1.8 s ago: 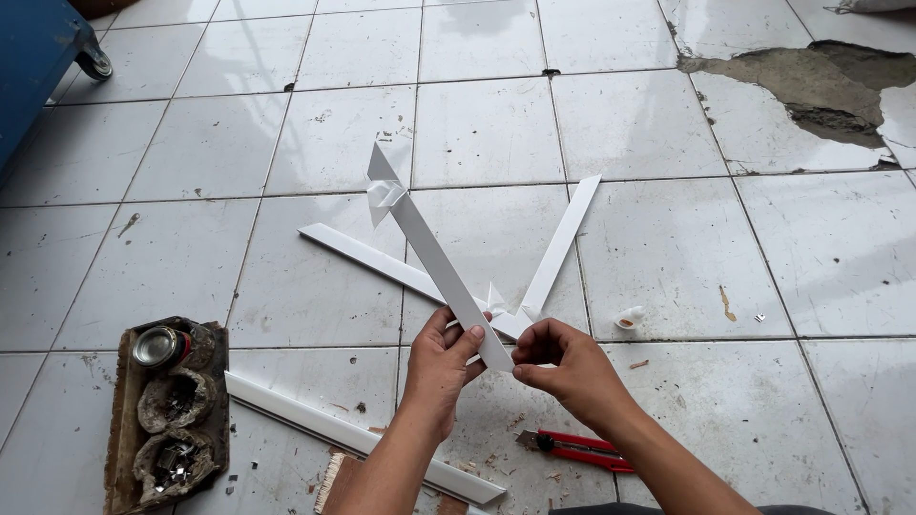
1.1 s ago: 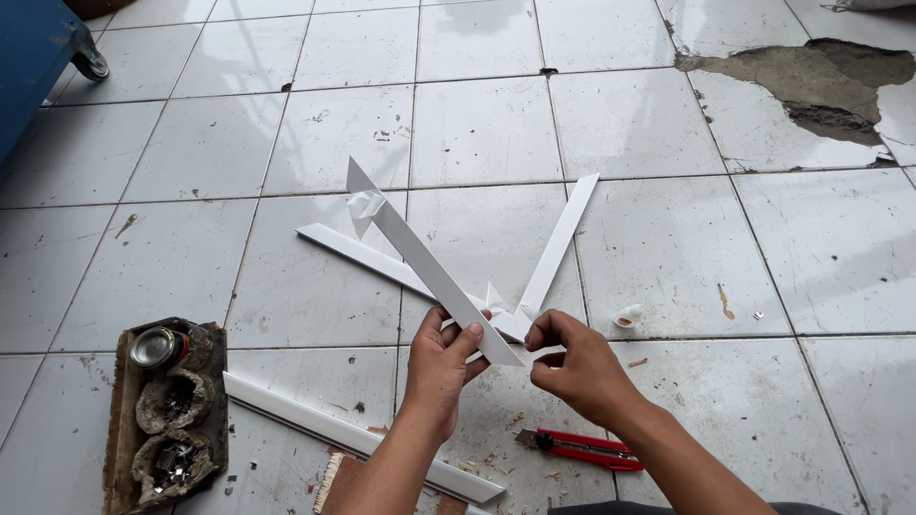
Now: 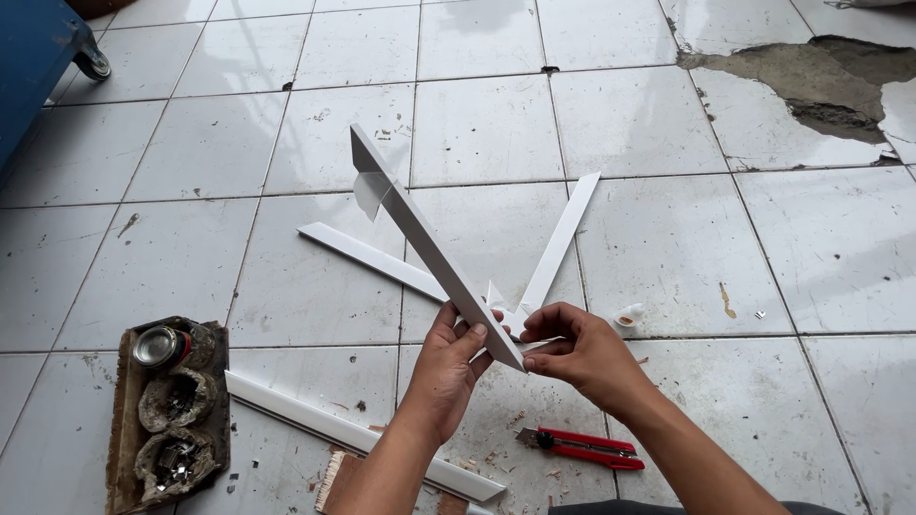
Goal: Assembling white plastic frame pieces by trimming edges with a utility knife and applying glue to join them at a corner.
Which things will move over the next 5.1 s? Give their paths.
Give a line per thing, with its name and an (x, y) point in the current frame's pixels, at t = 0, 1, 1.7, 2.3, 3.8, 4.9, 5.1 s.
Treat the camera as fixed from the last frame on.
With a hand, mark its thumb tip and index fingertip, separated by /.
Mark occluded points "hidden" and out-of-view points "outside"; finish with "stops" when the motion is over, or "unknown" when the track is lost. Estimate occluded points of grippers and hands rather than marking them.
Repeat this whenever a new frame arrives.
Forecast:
short white frame strip with peeled film: (431, 252) (431, 252) (446, 247) (480, 281) (594, 244) (594, 259) (594, 259)
long white mitred frame strip: (361, 438) (361, 438) (361, 438) (361, 438) (361, 438) (394, 368) (391, 355)
left hand: (487, 325)/(486, 304) (488, 324)/(487, 298) (495, 329)/(496, 305) (512, 342)/(508, 340) (476, 390)/(491, 385) (487, 385)/(498, 353) (496, 365)/(506, 341)
right hand: (524, 362)/(526, 334) (534, 354)/(536, 331) (532, 368)/(548, 349) (531, 348)/(554, 329) (561, 312)/(566, 334) (534, 391)/(510, 339) (522, 365)/(510, 348)

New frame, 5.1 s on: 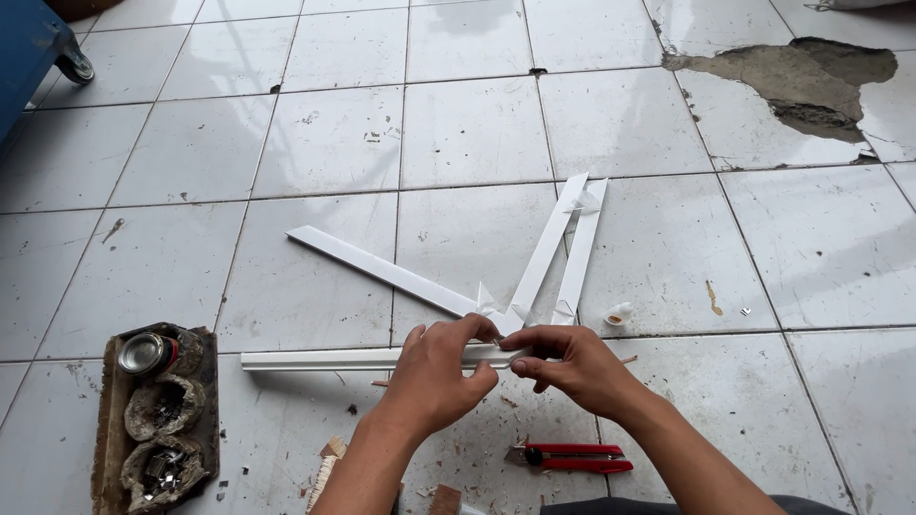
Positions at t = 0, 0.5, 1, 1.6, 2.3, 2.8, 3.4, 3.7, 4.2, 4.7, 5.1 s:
short white frame strip with peeled film: (580, 257) (580, 257) (580, 257) (580, 257) (580, 257) (580, 257) (572, 260) (576, 263) (542, 275) stops
long white mitred frame strip: (379, 359) (371, 374) (378, 371) (385, 362) (362, 360) (370, 372) (396, 341) (397, 339) (400, 345) stops
L-shaped white frame half: (454, 302) (454, 302) (454, 302) (454, 302) (454, 302) (454, 302) (454, 302) (455, 285) (447, 282) stops
left hand: (484, 367)/(494, 343) (485, 341)/(472, 344) (480, 359)/(508, 317) (484, 379)/(498, 317) (472, 354)/(465, 325) (488, 381)/(493, 346) (530, 377)/(530, 345) (513, 373)/(509, 333) (522, 378)/(515, 354) stops
right hand: (510, 367)/(499, 350) (512, 341)/(507, 348) (499, 362)/(499, 371) (497, 372)/(496, 377) (483, 400)/(485, 386) (546, 361)/(569, 373) (543, 337)/(568, 338) (555, 329)/(565, 336) (546, 344)/(545, 356) (548, 337)/(553, 358) (544, 337)/(549, 364)

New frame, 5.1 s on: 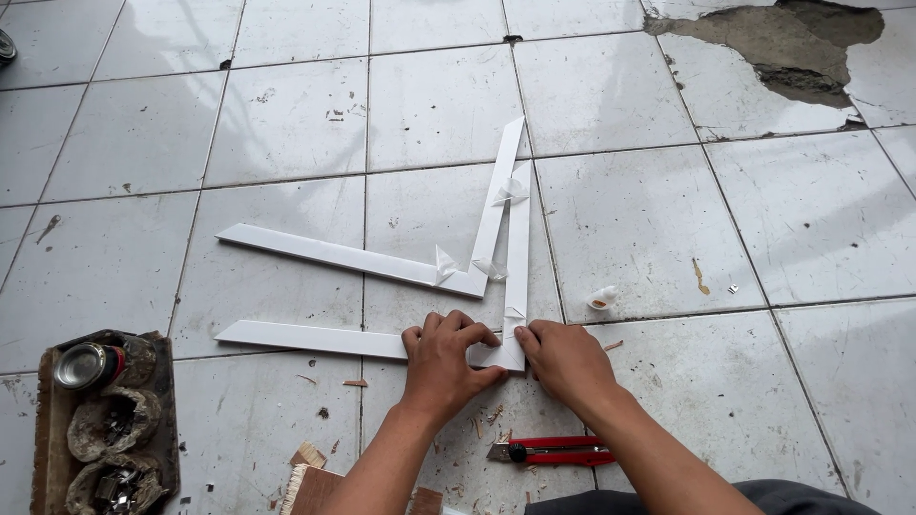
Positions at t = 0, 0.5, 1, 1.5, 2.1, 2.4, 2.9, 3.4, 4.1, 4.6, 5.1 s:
small white glue bottle: (601, 298) (601, 298) (601, 298) (601, 298) (601, 298) (601, 298) (601, 298) (601, 298) (601, 298) (578, 342) (543, 382)
left hand: (501, 366)/(496, 345) (503, 369)/(497, 346) (505, 366)/(499, 348) (506, 364)/(498, 349) (510, 367)/(498, 347) (512, 366)/(498, 347) (512, 372)/(507, 339) (506, 376)/(523, 352) (508, 374)/(525, 360) (504, 368)/(522, 357) (497, 363)/(512, 351)
right hand: (524, 326)/(531, 353) (521, 327)/(532, 356) (520, 337)/(530, 369) (521, 337)/(530, 367) (520, 338)/(531, 368) (519, 339)/(530, 367) (524, 337)/(534, 365) (543, 367)/(525, 372) (609, 336)/(636, 298) (569, 360)/(579, 347) (545, 400)/(558, 393)

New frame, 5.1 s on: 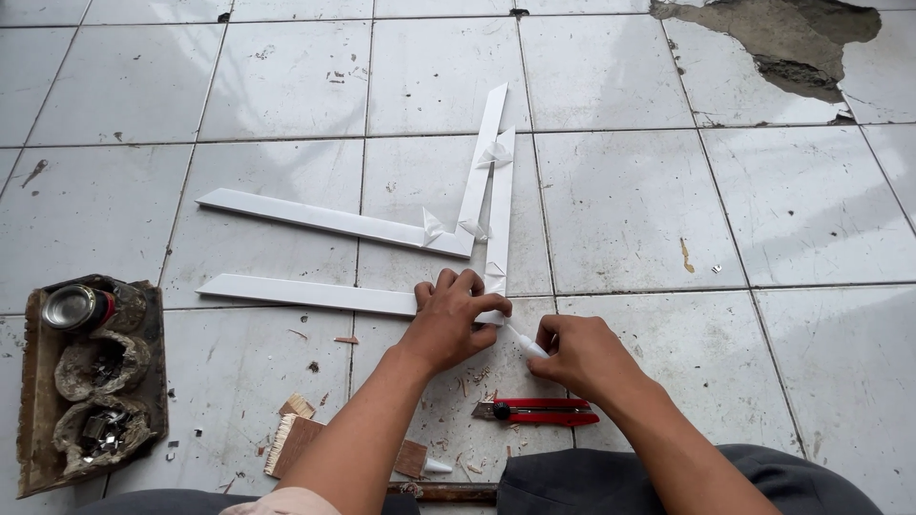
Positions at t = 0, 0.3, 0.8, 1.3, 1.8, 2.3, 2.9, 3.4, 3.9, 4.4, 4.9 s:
small white glue bottle: (531, 346) (527, 346) (525, 346) (525, 346) (523, 343) (523, 344) (589, 283) (596, 270) stops
right hand: (532, 362)/(545, 357) (525, 364)/(542, 360) (521, 365)/(540, 361) (523, 359)/(540, 359) (523, 355)/(541, 357) (520, 357)/(541, 358) (582, 297)/(593, 281) (586, 288)/(601, 265) (508, 341)/(520, 328) (522, 337)/(517, 325) (546, 323)/(538, 316)

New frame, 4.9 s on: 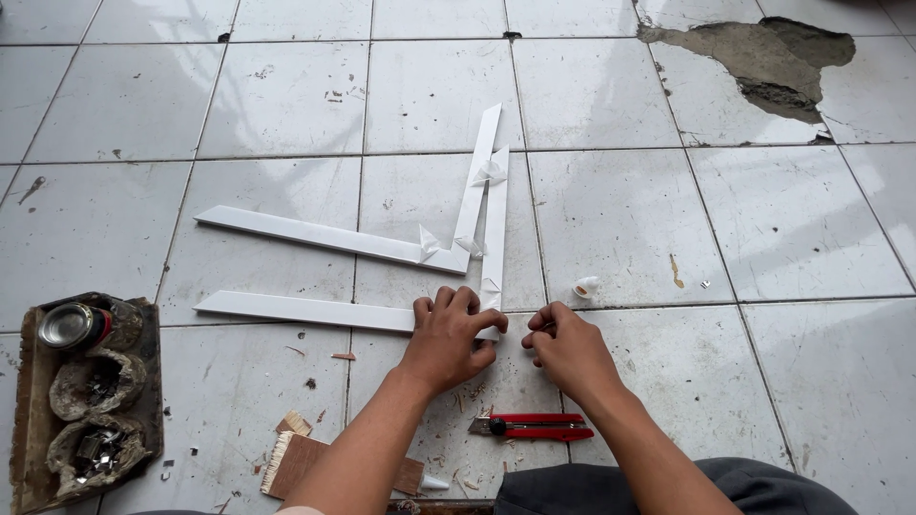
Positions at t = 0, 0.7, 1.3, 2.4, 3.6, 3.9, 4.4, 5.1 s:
short white frame strip with peeled film: (494, 240) (495, 242) (516, 250) (613, 220) (646, 330) (635, 372) (636, 368) (578, 413)
long white mitred frame strip: (343, 313) (346, 315) (363, 326) (341, 115) (316, 117) (310, 129) (334, 132) (329, 125)
left hand: (487, 346)/(498, 333) (498, 360)/(507, 303) (504, 355)/(505, 278) (451, 261)/(434, 221) (470, 329)/(470, 249) (473, 324)/(448, 288) (473, 325)/(453, 292) (453, 322)/(438, 290)
right hand: (540, 338)/(532, 331) (540, 333)/(537, 321) (528, 283)/(507, 310) (506, 296)/(491, 293) (489, 315)/(495, 309) (471, 329)/(476, 318) (469, 330)/(487, 336) (587, 305)/(596, 274)

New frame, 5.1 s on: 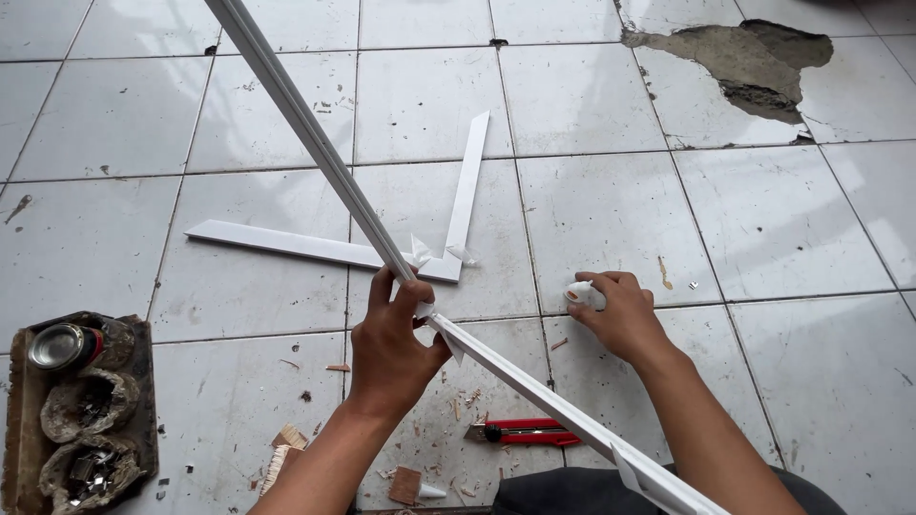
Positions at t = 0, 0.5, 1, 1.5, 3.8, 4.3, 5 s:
short white frame strip with peeled film: (570, 418) (522, 416) (527, 421) (530, 422) (536, 433) (537, 440) (539, 427)
long white mitred frame strip: (315, 140) (370, 148) (395, 165) (390, 168) (372, 182) (383, 223) (349, 165)
small white glue bottle: (581, 295) (498, 315) (493, 323) stops
left hand: (444, 331)/(428, 301) (439, 334)/(437, 306) (443, 332)/(445, 308) (440, 329)/(440, 307) (428, 326)/(425, 299) (417, 330)/(417, 298) (424, 321)/(417, 296)
right hand: (577, 309)/(585, 278) (487, 330)/(482, 317) (477, 339)/(471, 321) (479, 338)/(473, 319) (703, 179)/(686, 141) unknown

